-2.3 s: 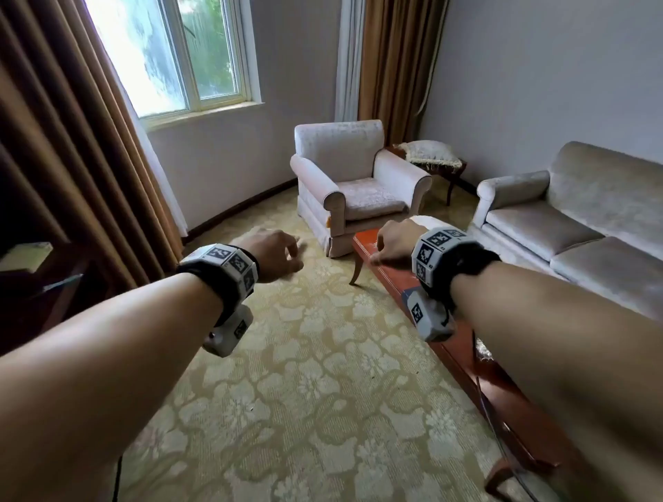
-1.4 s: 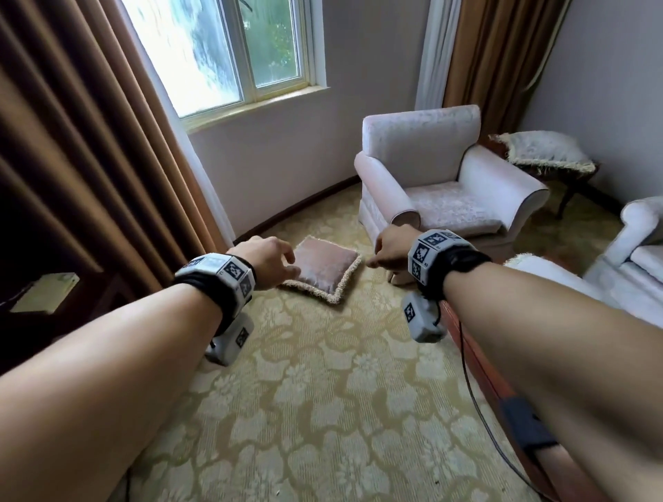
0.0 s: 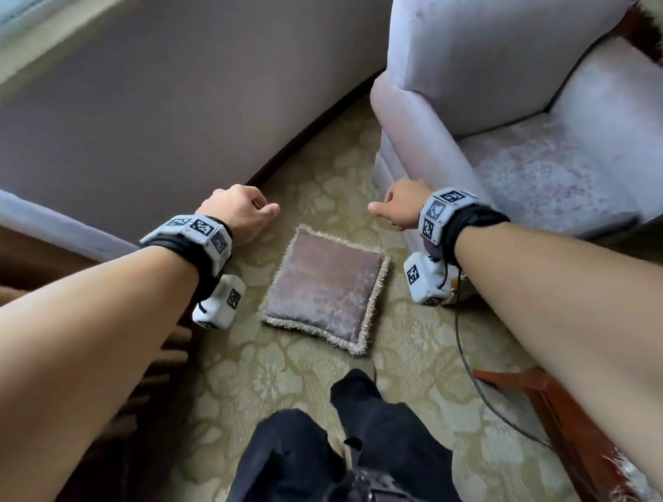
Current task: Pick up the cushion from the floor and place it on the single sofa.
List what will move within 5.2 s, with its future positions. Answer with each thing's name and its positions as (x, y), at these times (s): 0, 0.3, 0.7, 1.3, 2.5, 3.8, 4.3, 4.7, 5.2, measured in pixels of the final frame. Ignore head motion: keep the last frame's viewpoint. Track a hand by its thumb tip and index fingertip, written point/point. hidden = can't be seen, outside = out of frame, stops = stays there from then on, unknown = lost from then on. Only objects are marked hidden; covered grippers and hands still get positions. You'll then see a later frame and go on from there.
fringed mauve velvet cushion: (325, 287) (325, 287) (325, 287) (325, 285) (349, 176) (659, 0) (595, 34) (554, 63) (567, 55)
left hand: (279, 206)/(267, 214) (295, 217)/(286, 224) (292, 243)/(285, 248) (302, 260)/(290, 271) (296, 165)/(288, 167) outside/(535, 32) (544, 21)/(520, 68) (517, 66)/(494, 98) (537, 58)/(522, 75)
right hand: (366, 206)/(394, 222) (371, 228)/(393, 243) (362, 263)/(375, 275) (362, 279)/(361, 299) (424, 181)/(440, 218) outside outside (610, 41)/(611, 71) (598, 43)/(615, 57)

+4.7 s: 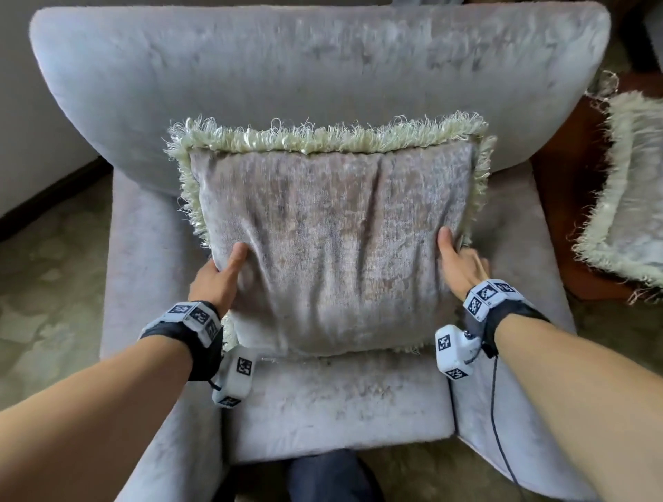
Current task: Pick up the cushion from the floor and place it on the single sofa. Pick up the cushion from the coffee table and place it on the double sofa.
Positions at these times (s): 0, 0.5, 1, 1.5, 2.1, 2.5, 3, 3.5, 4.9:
fringed mauve velvet cushion: (334, 240) (328, 240) (337, 208) stops
left hand: (245, 239)/(233, 261) (285, 233)/(274, 245) (404, 274)/(381, 260) outside outside outside outside outside outside
right hand: (441, 229)/(456, 257) (426, 223)/(441, 259) (502, 271)/(511, 307) outside outside outside outside outside unknown

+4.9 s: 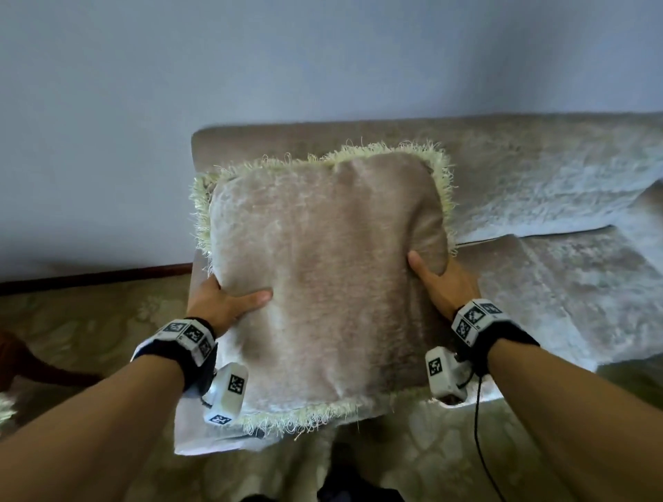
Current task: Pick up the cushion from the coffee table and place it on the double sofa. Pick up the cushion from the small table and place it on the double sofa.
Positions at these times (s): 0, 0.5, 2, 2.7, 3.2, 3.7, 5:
fringed mauve velvet cushion: (329, 285) (336, 242) (244, 241) stops
left hand: (275, 294)/(248, 278) (293, 258)/(275, 245) (263, 214)/(249, 222) outside outside outside outside
right hand: (410, 249)/(428, 255) (388, 229)/(404, 233) (355, 204)/(362, 207) (40, 277)/(73, 284) outside outside outside

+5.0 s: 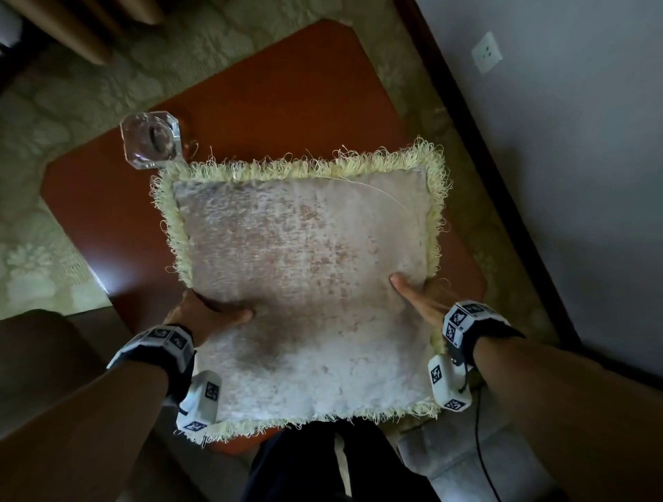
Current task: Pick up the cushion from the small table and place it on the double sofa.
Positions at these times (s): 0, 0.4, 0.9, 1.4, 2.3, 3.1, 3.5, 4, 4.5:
fringed mauve velvet cushion: (309, 295) (313, 296) (427, 333) outside outside outside outside outside outside
left hand: (254, 313)/(218, 302) (246, 321)/(214, 316) outside/(295, 397) unknown
right hand: (391, 268)/(416, 295) (400, 285)/(413, 305) outside unknown

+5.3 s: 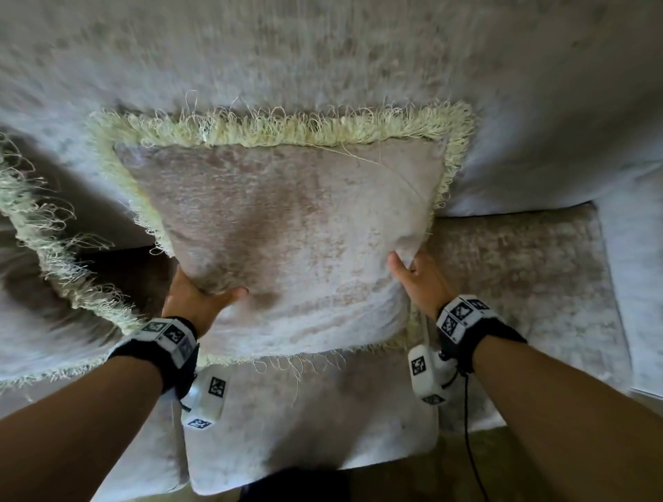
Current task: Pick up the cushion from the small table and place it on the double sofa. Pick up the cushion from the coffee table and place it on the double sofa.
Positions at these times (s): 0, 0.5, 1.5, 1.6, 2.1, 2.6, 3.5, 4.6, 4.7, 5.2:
fringed mauve velvet cushion: (292, 238) (276, 248) stops
left hand: (250, 288)/(205, 260) (255, 260)/(216, 234) unknown
right hand: (380, 250)/(390, 267) (443, 267)/(465, 304) unknown

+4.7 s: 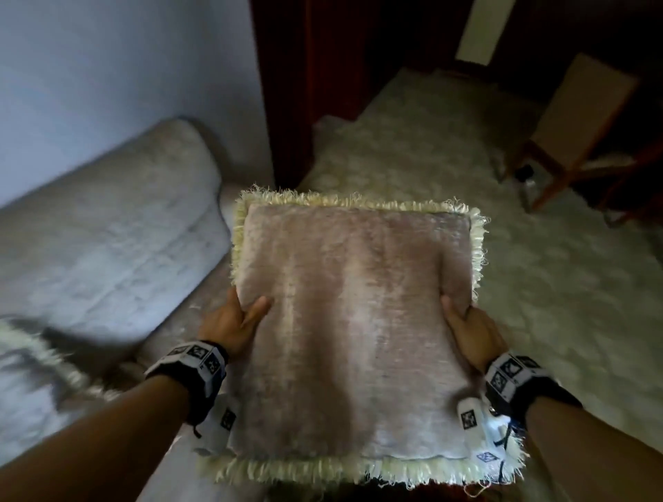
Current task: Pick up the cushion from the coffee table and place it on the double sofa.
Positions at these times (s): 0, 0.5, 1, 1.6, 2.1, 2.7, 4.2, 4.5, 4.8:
fringed mauve velvet cushion: (354, 333) (240, 308) (198, 294) (184, 273) (179, 282) (184, 283) (161, 268) stops
left hand: (277, 291)/(253, 281) (124, 300)/(80, 293) (94, 313)/(51, 315) (137, 301)/(97, 306) (147, 310)/(111, 319) (147, 297)/(127, 328) (170, 305)/(177, 328) (175, 309)/(179, 326) (175, 314)/(171, 329)
right hand: (438, 291)/(444, 316) (275, 218)/(287, 193) (207, 216)/(205, 197) (211, 229)/(201, 210) (208, 238)/(206, 223) (210, 231)/(224, 230) (177, 214)/(184, 210) (176, 217)/(185, 213) (175, 214)/(184, 205)

